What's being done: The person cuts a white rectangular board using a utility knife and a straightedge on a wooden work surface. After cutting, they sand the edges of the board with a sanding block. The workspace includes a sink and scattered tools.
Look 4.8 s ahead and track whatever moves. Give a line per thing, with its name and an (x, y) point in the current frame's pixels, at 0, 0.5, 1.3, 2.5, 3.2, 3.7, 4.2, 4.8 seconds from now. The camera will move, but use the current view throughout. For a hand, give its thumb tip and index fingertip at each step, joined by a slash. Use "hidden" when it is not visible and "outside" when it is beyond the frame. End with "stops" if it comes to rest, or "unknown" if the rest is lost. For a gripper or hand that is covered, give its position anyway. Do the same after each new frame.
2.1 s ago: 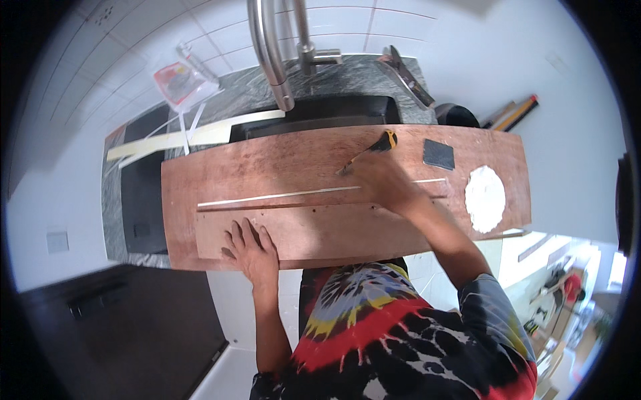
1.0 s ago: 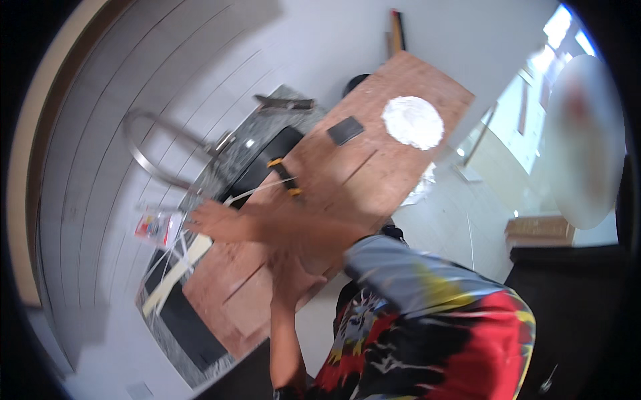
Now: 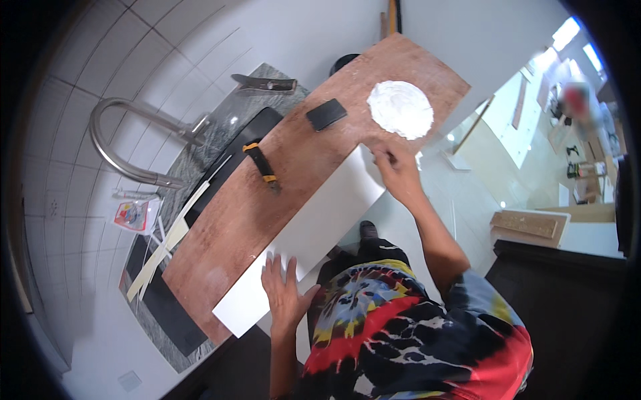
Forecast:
white laminated board: (306, 238) (328, 244) (329, 241) (315, 258) (311, 259) (316, 246) (321, 248) (306, 257)
metal hand plane: (267, 86) (256, 90) (432, 188) (398, 206) (272, 323) (396, 201) (428, 172) (321, 271)
left hand: (315, 288)/(293, 260) (323, 288)/(305, 251) (312, 280)/(303, 247) (296, 277)/(294, 258) (299, 267)/(296, 247) (291, 276)/(285, 256) (291, 279)/(285, 259) (297, 266)/(294, 245)
right hand: (378, 155)/(375, 152) (262, 97)/(263, 85) (431, 192)/(425, 168) (393, 200)/(402, 205) (256, 328)/(272, 322) (397, 198)/(394, 195) (428, 163)/(426, 169) (313, 274)/(331, 270)

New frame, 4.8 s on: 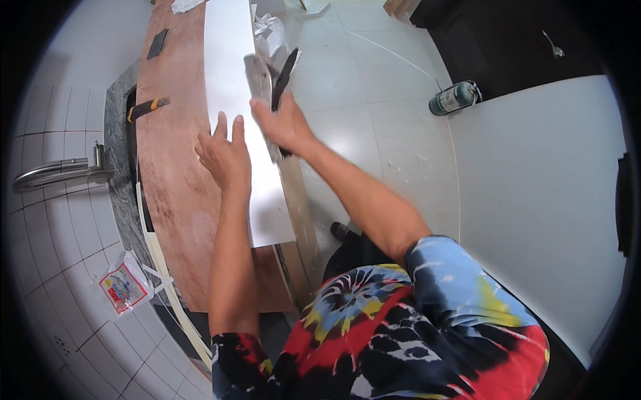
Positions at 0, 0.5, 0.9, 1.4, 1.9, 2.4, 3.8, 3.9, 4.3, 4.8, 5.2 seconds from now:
white laminated board: (238, 108) (236, 108) (245, 120) (238, 110) (240, 107) (229, 99) (239, 95) (240, 96) (238, 100) (241, 96) (242, 90)
metal hand plane: (266, 105) (294, 175) (266, 80) (270, 98) (318, 242) (276, 19) outside outside (274, 103) (340, 193) (200, 61)
left hand: (240, 121)/(221, 116) (235, 120)/(216, 117) (242, 118)/(222, 115) (242, 116)/(221, 111) (239, 114)/(217, 112) (244, 140)/(218, 136) (251, 149)/(226, 136) (251, 148)/(226, 135) (244, 128)/(222, 123) (250, 117)/(230, 111) (280, 135)/(256, 113)
right hand: (252, 102)/(277, 99) (285, 182)/(297, 167) (253, 76)/(267, 78) (257, 95)/(275, 85) (312, 249)/(317, 229) (270, 6)/(269, 22) outside outside/(248, 0) (258, 104)/(274, 98) (331, 192)/(337, 186) (214, 79)/(217, 54)

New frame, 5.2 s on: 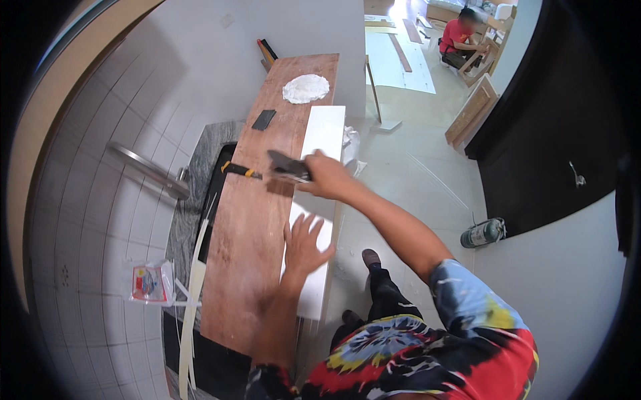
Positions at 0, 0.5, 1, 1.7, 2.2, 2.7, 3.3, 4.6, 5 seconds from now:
metal hand plane: (295, 170) (255, 154) stops
dark sanding block: (263, 120) (257, 126) (273, 108) (347, 117) (341, 125) (325, 241) (320, 292) (360, 168) (271, 97)
left hand: (332, 246)/(320, 223) (306, 251)/(292, 239) (308, 248)/(293, 236) (308, 252)/(289, 239) (309, 252)/(293, 239) (306, 239)/(291, 229) (307, 229)/(292, 219) (328, 228)/(291, 203) (331, 245)/(290, 218)
right hand: (301, 189)/(308, 169) (252, 117)/(262, 109) (277, 116)/(283, 113) (343, 117)/(351, 113) (327, 125)/(348, 117) (312, 243)/(334, 220) (307, 298)/(328, 274) (372, 159)/(368, 159) (321, 131)/(322, 125)

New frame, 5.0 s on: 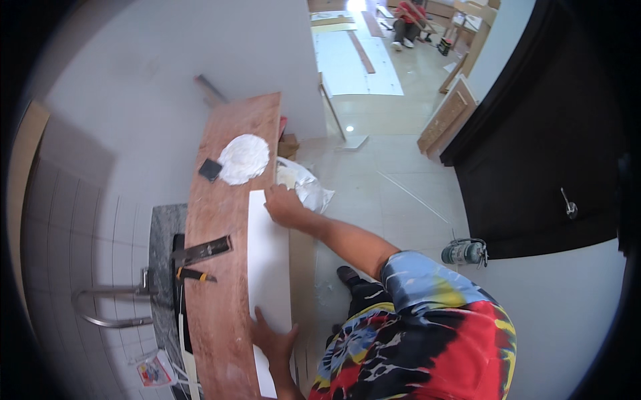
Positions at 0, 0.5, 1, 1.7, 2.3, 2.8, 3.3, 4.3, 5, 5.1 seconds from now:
white laminated board: (268, 290) (277, 328) (238, 339) (240, 336) (224, 333) (227, 340) stops
metal hand plane: (205, 250) (205, 250) (205, 250) (208, 242) (350, 300) (301, 311) (306, 329) (323, 375) (294, 259) (257, 252)
left hand: (298, 329)/(254, 309) (274, 357)/(254, 326) (218, 352)/(213, 328) (273, 321)/(265, 316) (268, 316)/(255, 309) (278, 322)/(256, 314) (281, 320)/(258, 312) (278, 319)/(257, 312) (285, 353)/(269, 347) (262, 357)/(246, 356)
right hand: (271, 205)/(271, 197) (347, 251)/(345, 237) (332, 324)/(336, 316) (216, 250)/(213, 236) (345, 289)/(343, 286) (293, 305)/(303, 301) (299, 324)/(310, 314) (317, 367)/(324, 359) (300, 273)/(304, 254) (270, 263)/(270, 243)

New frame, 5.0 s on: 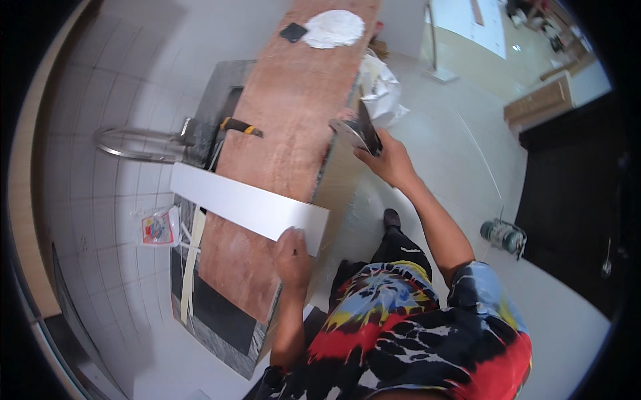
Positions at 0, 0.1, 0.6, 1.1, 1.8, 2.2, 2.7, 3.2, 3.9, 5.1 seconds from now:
white laminated board: (248, 207) (245, 206) (247, 212) (224, 262) (297, 213) (303, 190) (309, 193) (308, 204) (305, 212) (290, 214)
metal hand plane: (359, 134) (321, 114) (295, 89) (398, 149) (401, 263) (384, 190) (384, 86) (339, 211) (351, 171) (292, 290)
left hand: (305, 240)/(290, 227) (279, 236)/(261, 230) (258, 188)/(226, 207) (236, 284)/(229, 269) (303, 255)/(295, 233) (302, 228)/(287, 208) (296, 225)/(287, 209) (302, 212)/(294, 193) (307, 219)/(290, 196) (296, 208)/(279, 190)
right hand: (359, 153)/(369, 137) (330, 132)/(337, 112) (296, 100)/(296, 83) (394, 152)/(392, 145) (401, 254)/(400, 249) (382, 175)/(383, 174) (375, 71)/(388, 79) (329, 202)/(348, 200) (339, 161)/(362, 161) (279, 292)/(302, 277)

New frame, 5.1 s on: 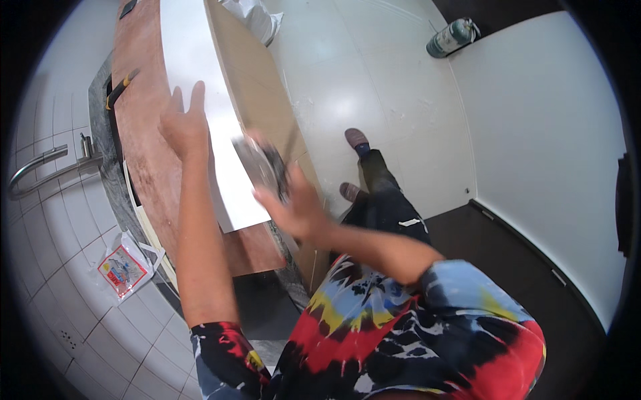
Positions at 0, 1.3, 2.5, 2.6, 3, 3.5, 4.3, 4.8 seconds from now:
white laminated board: (205, 105) (197, 100) (192, 101) (191, 103) (199, 101) (199, 107) (190, 87) (178, 76)
metal hand plane: (268, 180) (251, 151) (272, 205) (274, 207) (219, 25) (274, 218) (463, 197) (465, 156)
left hand: (202, 86)/(178, 93) (196, 86)/(171, 96) (195, 86)/(170, 96) (194, 88)/(171, 97) (200, 82)/(175, 89) (194, 87)/(171, 96) (222, 132)/(200, 127) (221, 113)/(191, 117)
right hand: (254, 194)/(270, 157) (245, 169)/(262, 133) (270, 231)/(285, 193) (272, 235)/(286, 195) (201, 26)/(217, 26) (275, 246)/(284, 209) (462, 187)/(461, 195) (459, 148)/(464, 155)

